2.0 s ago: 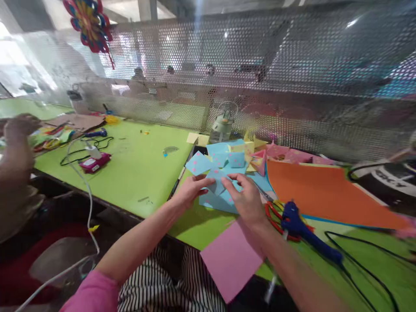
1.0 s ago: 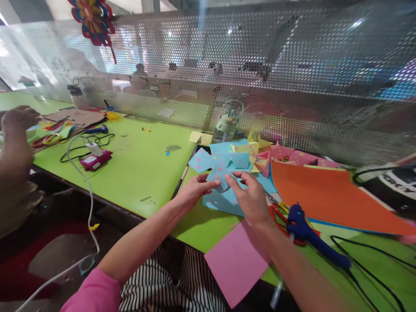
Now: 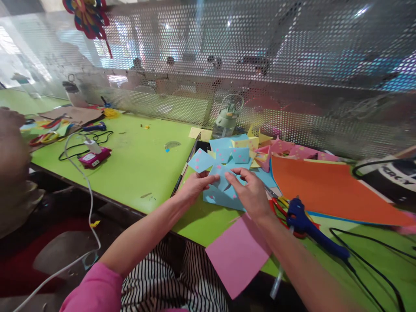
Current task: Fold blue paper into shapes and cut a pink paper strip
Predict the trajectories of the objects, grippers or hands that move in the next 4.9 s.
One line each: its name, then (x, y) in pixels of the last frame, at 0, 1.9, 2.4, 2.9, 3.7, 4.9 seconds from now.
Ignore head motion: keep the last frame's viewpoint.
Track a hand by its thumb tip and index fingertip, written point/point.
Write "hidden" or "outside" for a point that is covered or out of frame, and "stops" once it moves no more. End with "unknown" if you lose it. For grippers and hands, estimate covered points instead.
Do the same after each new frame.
folded blue paper shape with pink dots: (211, 168) (214, 182) stops
blue hot glue gun: (309, 226) (304, 222) (284, 204) (253, 201) (248, 197) (246, 196)
left hand: (220, 176)/(216, 176) (204, 174)/(204, 177) stops
right hand: (226, 172)/(227, 174) (308, 237)/(300, 223) (271, 210)/(268, 212) (246, 207)/(250, 211) (242, 203)/(246, 209) (242, 202)/(245, 206)

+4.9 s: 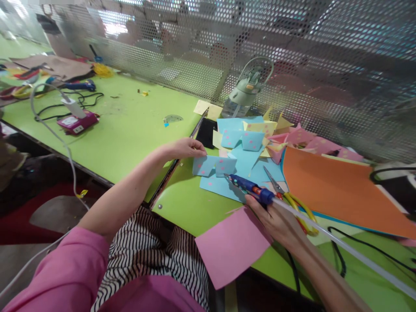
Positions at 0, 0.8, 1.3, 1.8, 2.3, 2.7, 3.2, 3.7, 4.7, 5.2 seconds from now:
folded blue paper shape with pink dots: (214, 166) (215, 166) (216, 167) (212, 164) (210, 163) (210, 163) (211, 163) (212, 163) (215, 158) (232, 155)
blue hot glue gun: (256, 191) (256, 191) (301, 201) (313, 225) (317, 225) stops
left hand: (206, 154)/(204, 157) (206, 154)/(205, 157) (206, 155)/(203, 158) (203, 151)/(199, 155) (200, 149)/(197, 153) (200, 149)/(197, 154) (202, 150)/(198, 153) (206, 157)/(203, 159) (208, 152)/(203, 157) (222, 150)/(215, 155)
right hand: (247, 194)/(247, 198) (246, 194)/(249, 199) (285, 205)/(298, 200) (309, 212)/(310, 210) (241, 187)/(240, 188) (243, 188)/(244, 193) (240, 177)/(242, 184) (224, 170)/(226, 174) (235, 165)/(241, 169) (254, 153)/(254, 160)

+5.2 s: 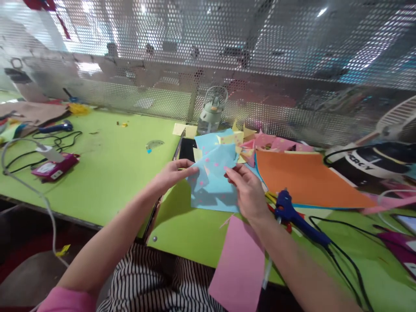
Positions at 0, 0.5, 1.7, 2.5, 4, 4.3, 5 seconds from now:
folded blue paper shape with pink dots: (209, 171) (207, 190) (204, 188) (194, 194) hidden (242, 136) hidden
left hand: (199, 168)/(196, 173) (205, 172)/(199, 177) (204, 170)/(198, 176) (177, 170)/(175, 170) unknown
right hand: (225, 167)/(227, 171) (221, 170)/(221, 180) (230, 166)/(230, 174) (242, 160)/(236, 159) (278, 251)/(274, 250) (280, 251)/(276, 251) (282, 248)/(277, 249)

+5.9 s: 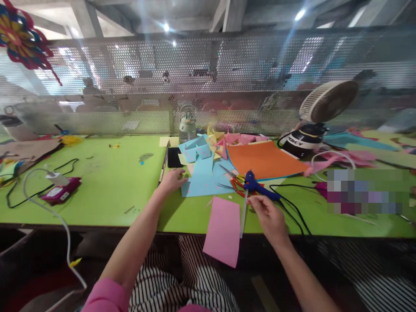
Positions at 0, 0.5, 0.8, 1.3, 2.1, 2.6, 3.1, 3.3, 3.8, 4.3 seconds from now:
blue hot glue gun: (257, 185) (257, 185) (257, 184) (256, 181) (289, 185) (283, 180) (276, 168) stops
pink paper sheet: (223, 231) (223, 231) (225, 238) (223, 237) (189, 217) (190, 211) (179, 194) (164, 180) (178, 185) (178, 184)
left hand: (188, 176)/(186, 172) (188, 184)/(188, 182) (215, 242)/(217, 219) (194, 226)/(222, 217) (187, 219)/(192, 195) (195, 244)/(199, 206) (161, 195)/(171, 185) (156, 187)/(156, 172) (178, 204)/(177, 184) (178, 203)/(177, 187)
right hand: (251, 198)/(247, 201) (237, 184)/(235, 184) (235, 176)/(234, 174) (265, 185)/(263, 182) (295, 197)/(296, 192) (288, 194)/(293, 188) (248, 174)/(249, 171) (247, 174)/(249, 171) (238, 173)/(244, 170) (251, 160)/(253, 161)

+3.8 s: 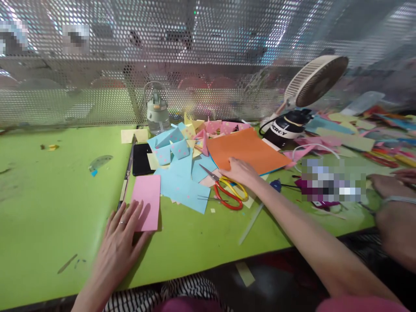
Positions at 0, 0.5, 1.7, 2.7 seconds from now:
left hand: (147, 228)/(143, 201) (146, 226)/(144, 204) (142, 220)/(142, 203) (170, 248)/(174, 224)
right hand: (220, 169)/(226, 164) (235, 154)/(236, 153) (222, 173)/(224, 168) (207, 174)/(203, 172)

